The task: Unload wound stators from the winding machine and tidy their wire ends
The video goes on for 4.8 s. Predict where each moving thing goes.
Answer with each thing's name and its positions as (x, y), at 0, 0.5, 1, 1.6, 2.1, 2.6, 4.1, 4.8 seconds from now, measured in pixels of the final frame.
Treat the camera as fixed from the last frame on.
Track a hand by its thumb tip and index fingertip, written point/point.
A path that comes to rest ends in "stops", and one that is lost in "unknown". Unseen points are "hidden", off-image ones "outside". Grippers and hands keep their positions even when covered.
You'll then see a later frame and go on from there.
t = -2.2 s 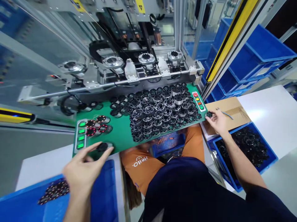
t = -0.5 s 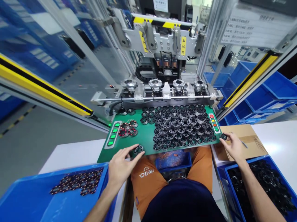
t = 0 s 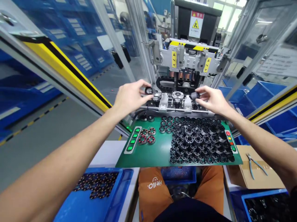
black unwound stator core: (149, 91) (152, 88) (154, 90) (155, 94) stops
black unwound stator core: (194, 96) (178, 92) (177, 92) (175, 95) (174, 96) (177, 95) stops
left hand: (153, 96)/(150, 88) (153, 93)/(154, 86) (153, 93)/(155, 87) (156, 100)/(155, 89) (155, 99)/(155, 90) (155, 99)/(156, 90) (157, 163)/(158, 158) (159, 158)/(159, 160)
right hand: (196, 101)/(195, 93) (177, 95)/(176, 90) (177, 95)/(175, 90) (176, 102)/(173, 89) (172, 101)/(173, 91) (206, 100)/(204, 89) (238, 160)/(239, 153) (237, 160)/(233, 150)

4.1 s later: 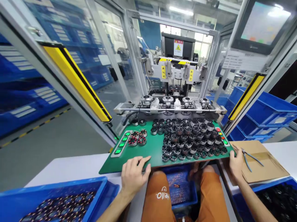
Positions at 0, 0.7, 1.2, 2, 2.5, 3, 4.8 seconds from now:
left hand: (148, 163)/(149, 158) (151, 156)/(150, 159) (150, 159)/(152, 159) stops
right hand: (231, 152)/(232, 146) (232, 154)/(227, 146) (232, 153)/(225, 143) (232, 153)/(226, 148) (232, 153)/(226, 147) (231, 152)/(226, 147) (230, 152)/(231, 147)

